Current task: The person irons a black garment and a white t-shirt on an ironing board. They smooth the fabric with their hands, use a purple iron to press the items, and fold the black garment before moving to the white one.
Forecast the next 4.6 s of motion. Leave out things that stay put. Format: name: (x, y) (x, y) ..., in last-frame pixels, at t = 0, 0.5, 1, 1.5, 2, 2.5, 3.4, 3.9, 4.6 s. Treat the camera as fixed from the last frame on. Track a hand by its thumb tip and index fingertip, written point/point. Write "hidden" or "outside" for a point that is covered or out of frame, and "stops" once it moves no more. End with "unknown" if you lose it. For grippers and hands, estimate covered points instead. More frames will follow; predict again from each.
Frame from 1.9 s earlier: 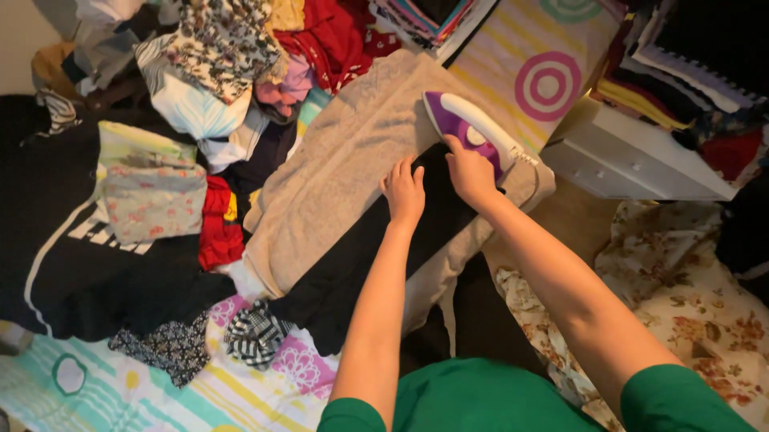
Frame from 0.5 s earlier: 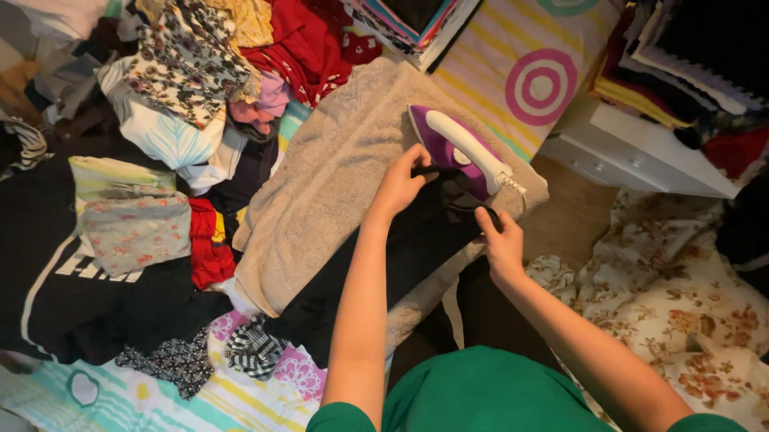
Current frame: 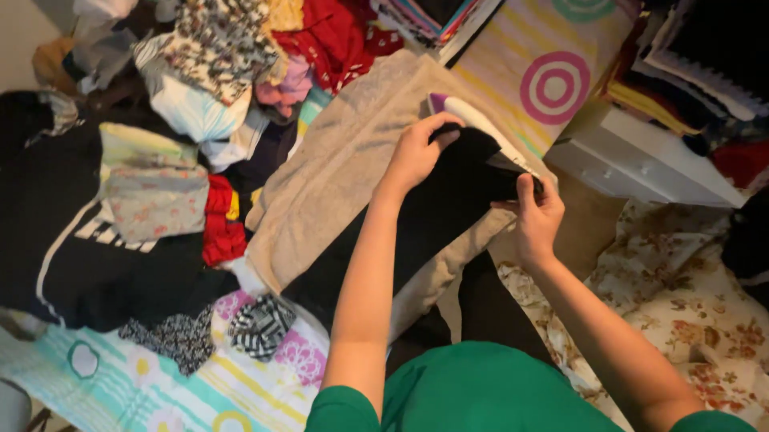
black garment: (415, 228) (384, 248) (382, 257) (382, 259) (383, 261) (378, 266) (378, 223) (396, 239) (389, 226)
left hand: (455, 136)/(457, 124) (321, 259)/(329, 248) (322, 277)/(308, 273) (312, 289)/(315, 294) (319, 285)/(302, 293) (397, 216)/(381, 201) (357, 302)/(365, 288) (362, 264)/(352, 261) (345, 202)/(336, 204)
right hand: (527, 180)/(516, 179) (402, 297)/(398, 292) (398, 313)/(394, 303) (428, 266)/(437, 237) (443, 256)/(454, 237) (437, 248)/(439, 249) (450, 269)/(441, 264) (444, 246)/(450, 232) (408, 179)/(415, 168)

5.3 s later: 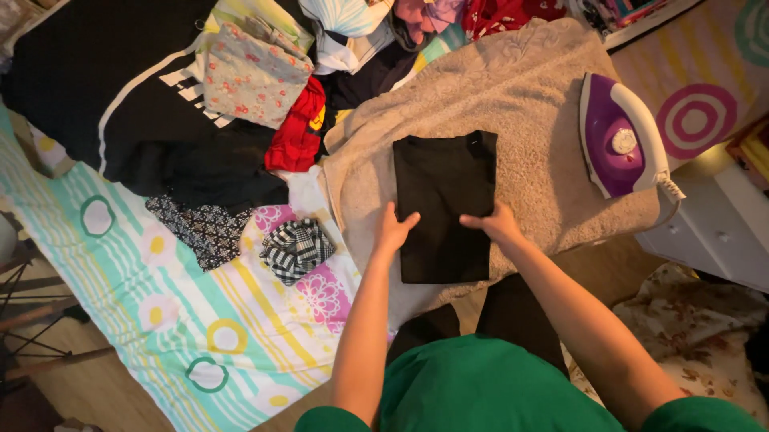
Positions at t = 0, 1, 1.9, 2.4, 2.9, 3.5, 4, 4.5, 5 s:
black garment: (445, 206) (445, 213) (444, 222) (372, 253) (252, 261) (264, 247) (248, 260) stops
white t-shirt: (351, 50) (351, 50) (351, 50) (351, 50) (351, 50) (351, 50) (351, 50) (351, 50) (326, 78)
left hand: (417, 214)/(391, 201) (411, 237)/(399, 237) (424, 233)/(416, 214) (348, 261)/(330, 240) (245, 286)/(233, 272) (299, 263)/(267, 253) (302, 202)/(282, 193) (318, 150)/(309, 141) (328, 163)/(326, 157)
right hand: (462, 218)/(473, 204) (481, 238)/(481, 248) (482, 237)/(483, 227) (411, 246)/(405, 229) (311, 255)/(292, 245) (319, 261)/(308, 247) (341, 177)/(341, 172) (358, 107)/(358, 99) (319, 84)/(313, 86)

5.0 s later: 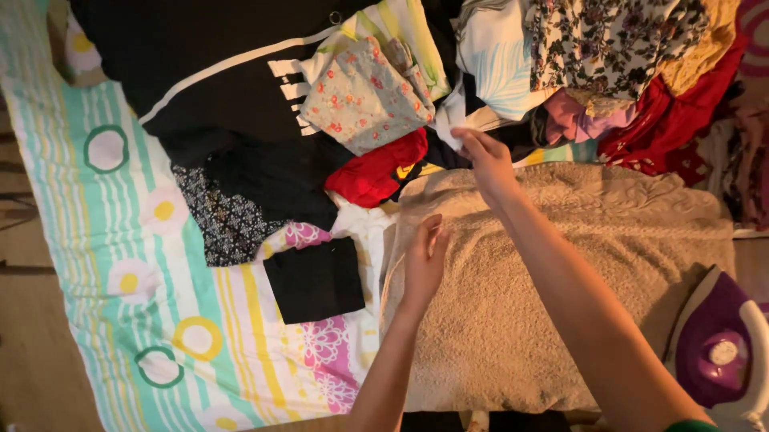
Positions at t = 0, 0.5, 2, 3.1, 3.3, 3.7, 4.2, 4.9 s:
white t-shirt: (463, 120) (468, 232) outside outside outside (611, 354) (503, 336) (495, 293)
purple and white iron: (721, 346) (721, 346) (721, 346) (721, 346) (721, 346) (721, 346) (721, 346) (700, 346)
left hand: (446, 232)/(439, 217) (486, 337)/(433, 291) outside outside outside outside outside (464, 380)/(451, 362)
right hand: (467, 136)/(456, 131) (520, 326)/(501, 320) unknown

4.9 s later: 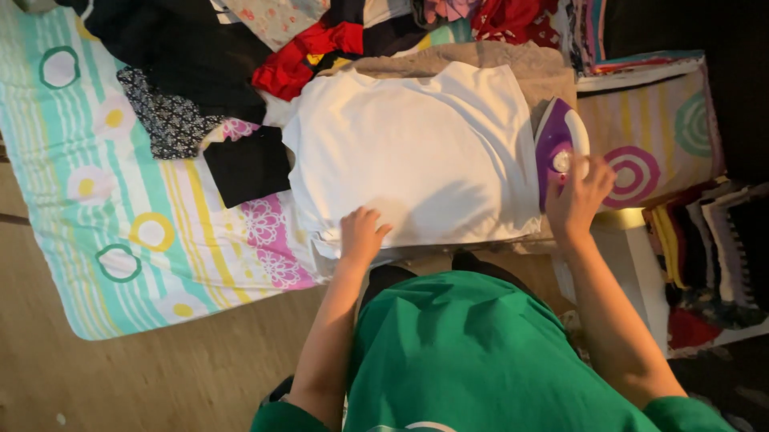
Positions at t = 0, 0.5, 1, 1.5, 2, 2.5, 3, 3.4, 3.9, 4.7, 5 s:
white t-shirt: (411, 156) (393, 153) (409, 160) (417, 155) (417, 158) (403, 153) stops
purple and white iron: (561, 154) (576, 123) (398, 200) (316, 203) (355, 204) (346, 186) (385, 179) (387, 140) (440, 198) (483, 200) (494, 145)
left hand: (391, 227)/(380, 216) (413, 230)/(410, 194) (307, 224)/(276, 233) (304, 233)/(300, 237) (304, 232)/(302, 237) (326, 217)/(301, 196) (380, 221)/(359, 186) (375, 218)/(361, 182) (402, 226)/(389, 185) (413, 217)/(397, 182) (413, 221)/(397, 184)
right hand: (555, 177)/(570, 157) (561, 164)/(590, 143) (423, 238)/(422, 210) (341, 239)/(341, 210) (381, 236)/(381, 207) (367, 212)/(382, 188) (413, 199)/(428, 177) (406, 161)/(400, 133) (453, 218)/(452, 193) (474, 219)/(472, 204) (487, 143)/(486, 129)

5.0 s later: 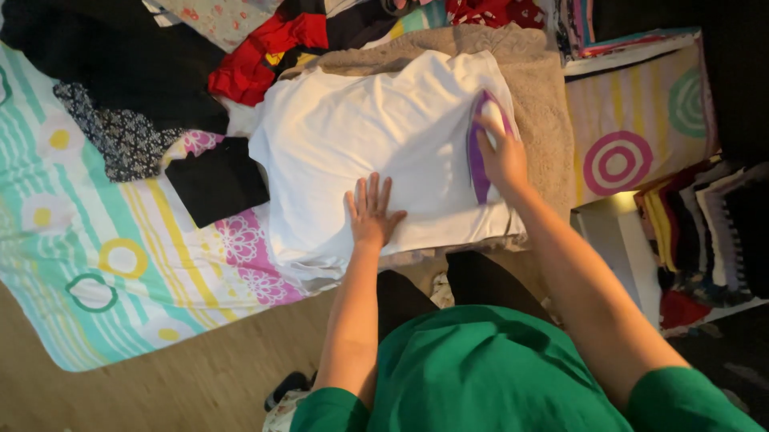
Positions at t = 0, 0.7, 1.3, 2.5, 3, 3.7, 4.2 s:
white t-shirt: (387, 158) (387, 158) (394, 176) (385, 163) (386, 167) (391, 164) (392, 161)
purple and white iron: (490, 144) (572, 199) (563, 198) (563, 198) (544, 188) (475, 235) (438, 234)
left hand: (405, 214)/(386, 177) (435, 247)/(460, 219) (445, 220)/(442, 209) (307, 255)/(318, 229) (358, 255)/(343, 259) (343, 256)/(347, 260) (347, 259)/(341, 257)
right hand: (480, 135)/(478, 119) (566, 184)/(569, 161) (469, 238)/(472, 189) (529, 222)/(497, 202) (542, 197)/(540, 170) (467, 249)/(454, 221) (437, 245)/(414, 231)

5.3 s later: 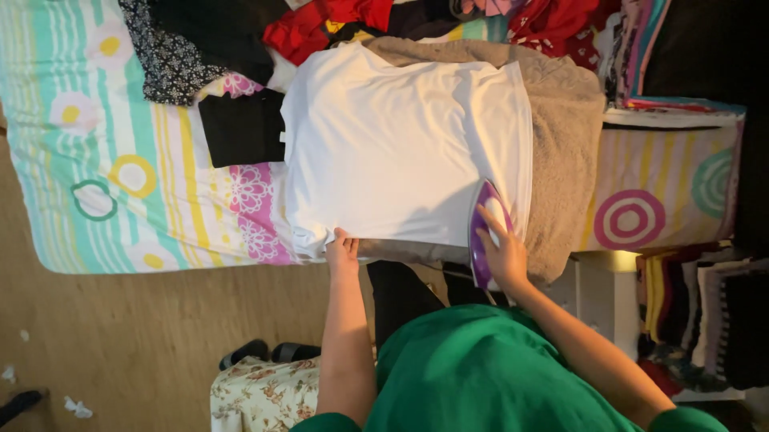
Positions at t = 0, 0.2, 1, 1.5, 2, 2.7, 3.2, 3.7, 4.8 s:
white t-shirt: (406, 150) (408, 149) (421, 152) (429, 147) (412, 145) (425, 146) (427, 146) (423, 130) (423, 130)
purple and white iron: (490, 230) (493, 217) (416, 232) (360, 160) (383, 191) (402, 209) (348, 198) (418, 215) (433, 208)
left hand: (340, 229)/(338, 228) (345, 228)/(342, 228) (319, 208)/(308, 218) (307, 209)/(308, 206) (281, 204)/(284, 211) (283, 202)/(284, 208) (287, 207)/(286, 211) (374, 194)/(360, 164) (387, 204)/(381, 172)
right hand: (478, 231)/(480, 205) (482, 213)/(490, 189) (411, 226)/(423, 199) (339, 168)/(348, 138) (372, 209)/(370, 179) (389, 226)/(388, 196) (326, 220)/(326, 188) (405, 225)/(416, 195) (429, 210)/(455, 189)

